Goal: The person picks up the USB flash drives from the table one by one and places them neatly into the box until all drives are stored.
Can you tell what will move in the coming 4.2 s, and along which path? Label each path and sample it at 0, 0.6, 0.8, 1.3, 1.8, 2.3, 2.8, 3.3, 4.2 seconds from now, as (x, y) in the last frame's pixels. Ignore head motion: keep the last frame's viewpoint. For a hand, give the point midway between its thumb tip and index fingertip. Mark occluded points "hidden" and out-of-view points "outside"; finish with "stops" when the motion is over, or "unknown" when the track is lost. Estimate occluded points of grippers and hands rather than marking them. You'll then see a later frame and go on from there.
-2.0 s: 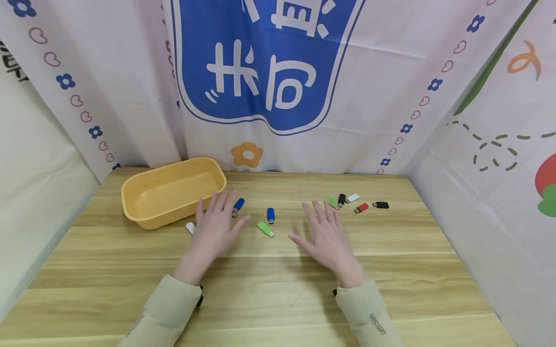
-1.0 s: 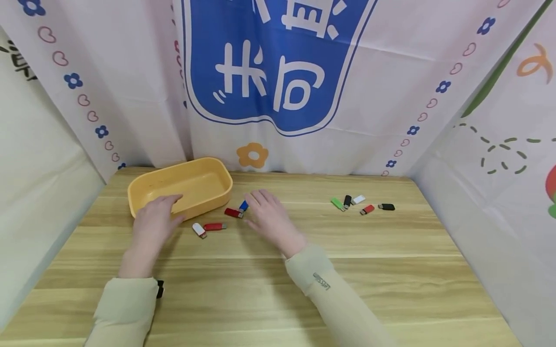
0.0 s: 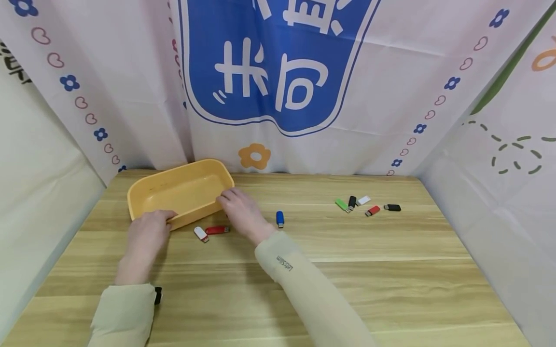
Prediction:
yellow plastic box: (181, 193) (187, 190) (192, 187) (213, 184) (246, 185) (286, 197) (320, 215) (335, 226) (331, 228)
left hand: (167, 219) (170, 216) (175, 213) (195, 210) (221, 210) (256, 219) (282, 225) (294, 225) (303, 245)
right hand: (215, 201) (220, 201) (225, 199) (244, 198) (272, 206) (308, 228) (329, 254) (331, 268) (331, 272)

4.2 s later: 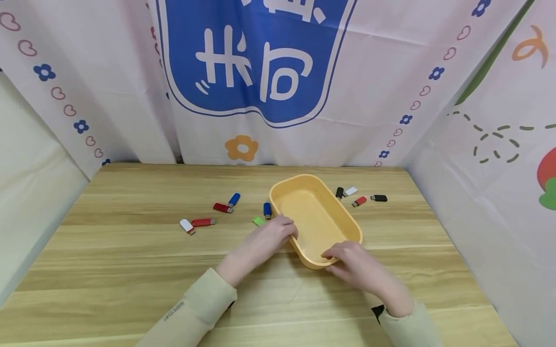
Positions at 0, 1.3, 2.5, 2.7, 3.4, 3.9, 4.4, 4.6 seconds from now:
white USB flash drive: (188, 227) (188, 227) (188, 227) (188, 227) (187, 228) (184, 227) (199, 212) (214, 207)
left hand: (288, 237) (274, 257) (188, 211) (182, 216) (181, 225) (176, 227) (191, 213) (205, 209)

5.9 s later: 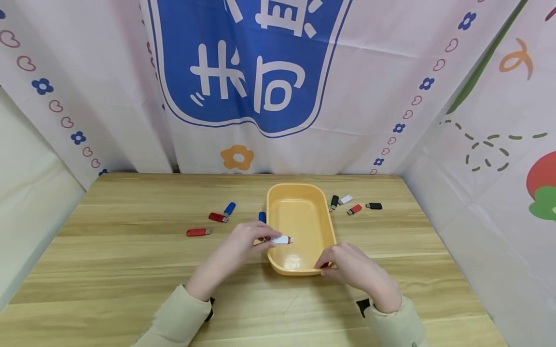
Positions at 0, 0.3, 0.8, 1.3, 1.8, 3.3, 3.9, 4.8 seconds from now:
white USB flash drive: (281, 240) (288, 246) (290, 251) (291, 255) (290, 258) (290, 258) stops
left hand: (271, 241) (277, 246) (280, 251) (279, 253) (277, 249) (274, 248) (282, 242) (203, 215)

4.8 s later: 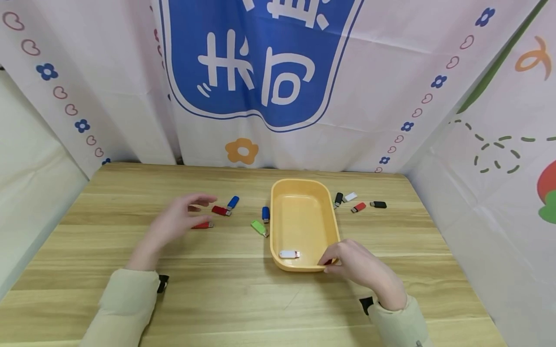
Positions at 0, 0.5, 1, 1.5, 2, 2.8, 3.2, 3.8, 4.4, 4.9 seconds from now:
red USB flash drive: (202, 226) (202, 226) (201, 225) (206, 221) (222, 209) (246, 214) (254, 216) (272, 223) (287, 227) (291, 231)
left hand: (207, 208) (196, 222) (192, 227) (197, 221) (211, 211) (232, 215) (241, 219) (260, 225) (276, 229) (280, 233)

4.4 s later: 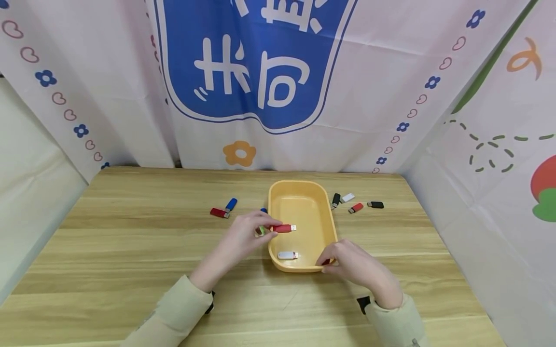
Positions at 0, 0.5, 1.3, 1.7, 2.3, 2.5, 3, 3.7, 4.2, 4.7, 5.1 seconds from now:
red USB flash drive: (283, 228) (288, 232) (290, 237) (290, 240) (290, 242) (290, 244) (290, 244) (290, 244) stops
left hand: (273, 230) (278, 234) (280, 237) (277, 238) (273, 237) (274, 236) (274, 237) (274, 238) (276, 233) (268, 217) (239, 197)

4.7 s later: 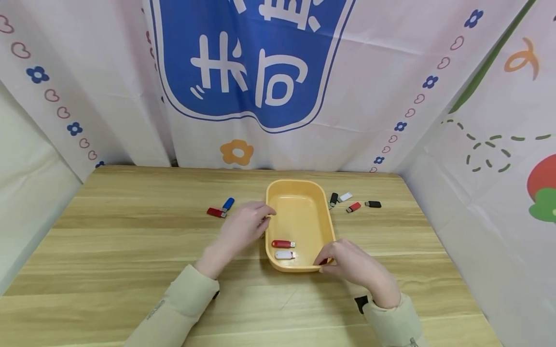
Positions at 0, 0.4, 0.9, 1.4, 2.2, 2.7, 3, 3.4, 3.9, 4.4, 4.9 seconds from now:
dark red USB flash drive: (215, 212) (215, 212) (215, 212) (215, 212) (216, 213) (215, 214) (221, 209) (231, 207) (251, 206) stops
left hand: (265, 217) (236, 197) (216, 197) (211, 208) (208, 212) (207, 213) (211, 210) (221, 208) (239, 209) stops

